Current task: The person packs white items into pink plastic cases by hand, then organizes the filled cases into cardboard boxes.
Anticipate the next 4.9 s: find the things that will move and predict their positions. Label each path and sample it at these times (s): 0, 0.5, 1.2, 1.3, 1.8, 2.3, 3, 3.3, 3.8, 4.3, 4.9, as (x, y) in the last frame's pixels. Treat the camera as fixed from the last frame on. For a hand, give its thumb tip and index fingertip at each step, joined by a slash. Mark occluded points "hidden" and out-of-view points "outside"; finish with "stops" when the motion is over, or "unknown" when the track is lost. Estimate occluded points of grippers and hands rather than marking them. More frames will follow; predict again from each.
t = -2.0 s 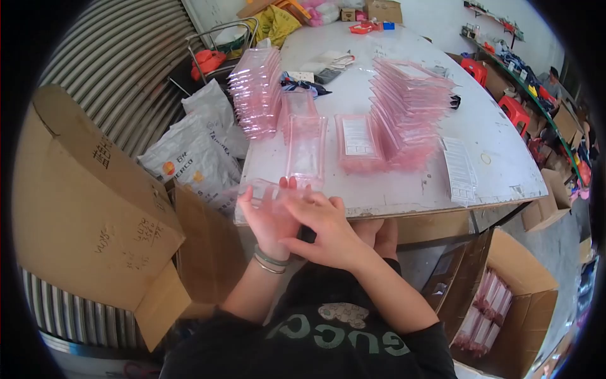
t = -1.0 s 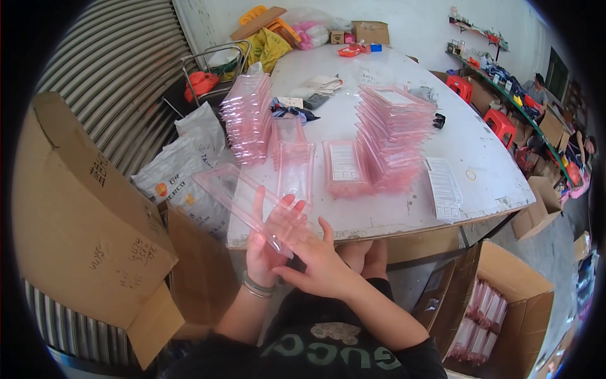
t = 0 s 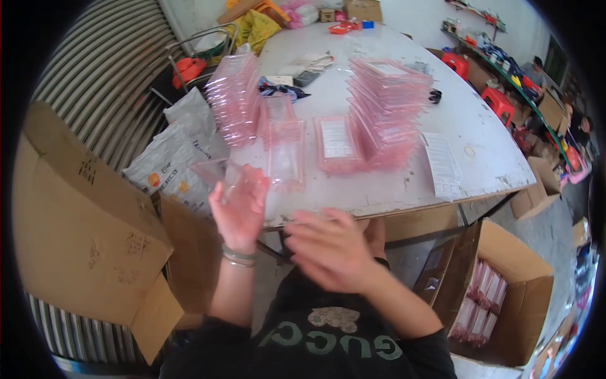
pink plastic case: (227, 180) (247, 184) (269, 186) (268, 187) (275, 195) (278, 210) (286, 198) (320, 132) (334, 136) stops
pink plastic case: (286, 153) (286, 153) (286, 153) (286, 153) (286, 153) (286, 153) (286, 153) (286, 153) (251, 165) (257, 187) (260, 192)
white printed paper insert: (441, 160) (442, 160) (319, 237) (320, 238) (283, 206) (278, 208) (286, 196) (320, 131) (334, 136) stops
left hand: (214, 185)/(243, 165) (229, 189)/(262, 172) (239, 190)/(290, 176) (239, 191)/(291, 176) (250, 209)/(293, 176) (271, 235)/(304, 196) (266, 208)/(314, 184) (269, 160)/(254, 151) (240, 173)/(245, 172) (234, 188)/(273, 168) (231, 193)/(270, 172)
right hand: (301, 262)/(292, 237) (450, 186)/(447, 184) (366, 245)/(357, 228) (366, 250)/(356, 231) (321, 236)/(316, 216) (318, 241)/(317, 223) (322, 248)/(307, 223) (336, 177)/(330, 152) (291, 214)/(285, 191) (298, 207)/(295, 192) (293, 215)/(297, 204)

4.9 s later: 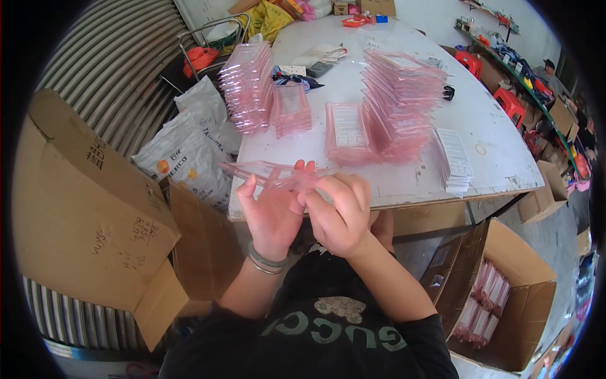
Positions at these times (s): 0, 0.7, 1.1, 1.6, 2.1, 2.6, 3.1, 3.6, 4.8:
pink plastic case: (275, 176) (262, 172) (254, 173) (260, 178) (258, 161) (270, 166) (273, 174) (280, 170) (303, 173)
white printed paper insert: (454, 153) (454, 153) (454, 153) (454, 153) (454, 153) (453, 152) (465, 145) (332, 204) (303, 175)
left hand: (244, 177)/(284, 159) (250, 178)/(279, 158) (249, 192)/(281, 148) (254, 201)/(287, 146) (237, 160)/(273, 146) (243, 162)/(281, 151) (245, 165)/(290, 157) (250, 162)/(304, 156) (272, 175)/(308, 152)
right hand: (307, 201)/(312, 189) (297, 213)/(292, 194) (297, 216)/(288, 199) (295, 221)/(278, 197) (318, 246)/(310, 227) (463, 181)/(460, 177) (494, 169)/(490, 161) (380, 226)/(381, 214) (414, 202)/(424, 178)

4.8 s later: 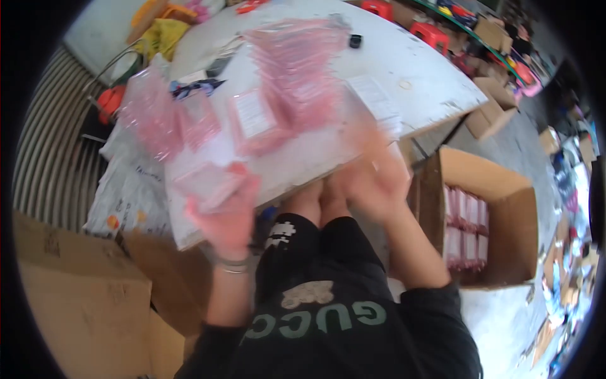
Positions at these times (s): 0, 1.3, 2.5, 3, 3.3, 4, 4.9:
pink plastic case: (210, 185) (187, 212) (224, 191) (231, 110) (255, 117) stops
white printed paper insert: (212, 186) (181, 218) (223, 189) (233, 109) (256, 115) stops
white printed paper insert: (342, 130) (342, 130) (342, 130) (342, 130) (342, 130) (360, 228) hidden
left hand: (185, 199)/(210, 161) (187, 265)/(200, 187) (213, 226)/(236, 188) (214, 120)/(220, 118) (233, 104)/(212, 104) (357, 221)/(355, 216) (334, 228)/(327, 227)
right hand: (330, 170)/(330, 140) (232, 242)/(219, 222) (256, 219)/(249, 202) (297, 210)/(288, 174) (394, 223)/(400, 208) (430, 265)/(446, 245) (439, 258)/(443, 248)

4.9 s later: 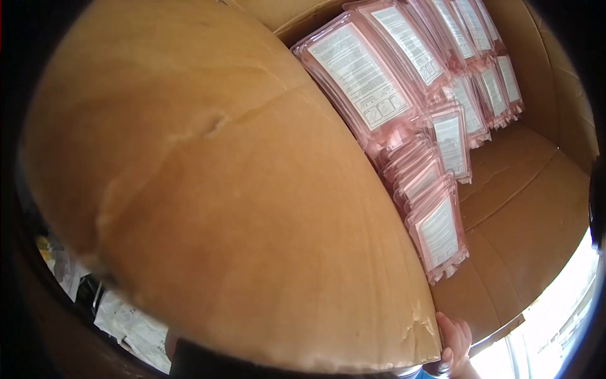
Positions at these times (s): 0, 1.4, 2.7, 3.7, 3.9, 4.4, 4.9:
left hand: (265, 183)/(258, 187) outside outside outside outside outside outside
right hand: (432, 352)/(445, 327) outside outside outside outside outside outside

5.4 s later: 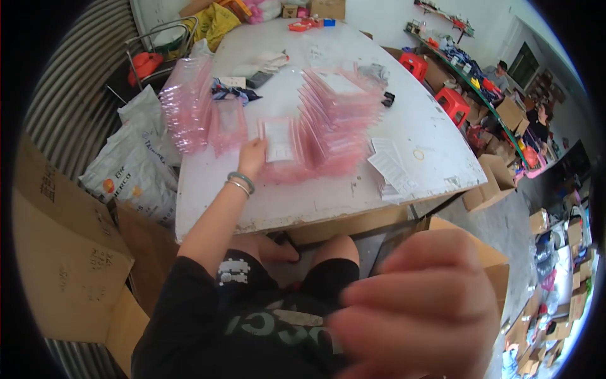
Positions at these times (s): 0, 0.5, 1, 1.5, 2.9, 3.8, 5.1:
pink plastic case: (228, 118) (229, 113) (225, 108) (224, 213) (217, 249) (212, 237) (210, 226)
left hand: (265, 139)/(269, 145) (237, 127)/(213, 113) (232, 123)/(219, 112) (220, 246)/(220, 211) (203, 247)/(227, 226) (200, 251)/(211, 214) (204, 237)/(227, 209)
right hand: (313, 378)/outside (298, 278)/(298, 273) (362, 324)/(363, 322) (261, 276)/(249, 260) (255, 267)/(255, 258) (250, 281)/(245, 250) (229, 289)/(218, 248)

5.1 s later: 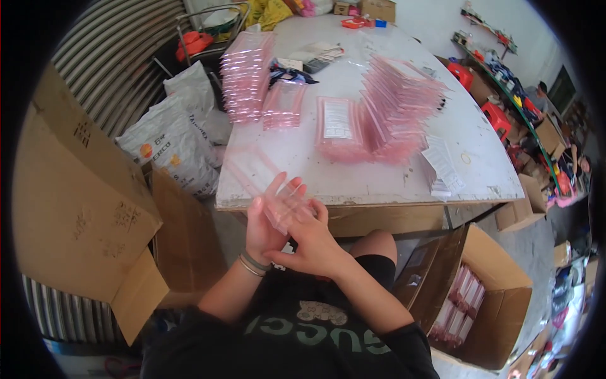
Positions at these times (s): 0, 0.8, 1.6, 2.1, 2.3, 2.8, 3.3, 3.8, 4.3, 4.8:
pink plastic case: (265, 185) (273, 182) (255, 171) (275, 179) (281, 182) (296, 189) (296, 188) (336, 118) (339, 114) (339, 114)
white printed paper insert: (442, 166) (472, 175) (310, 223) (283, 194) (284, 190) (293, 189) (293, 189) (334, 117) stops
left hand: (257, 195)/(284, 174) (246, 168)/(287, 167) (228, 169)/(282, 162) (255, 180)/(304, 173) (258, 181)/(307, 174) (267, 193)/(310, 180) (263, 195)/(312, 180) (287, 119)/(276, 107) (296, 110)/(276, 95) (302, 108)/(273, 92)
right hand: (271, 258)/(268, 211) (484, 187)/(482, 171) (361, 259)/(351, 232) (315, 230)/(317, 212) (320, 229)/(320, 212) (317, 241)/(318, 225) (314, 243)/(306, 221) (340, 139)/(342, 115) (338, 204)/(341, 184) (326, 174)/(322, 150)

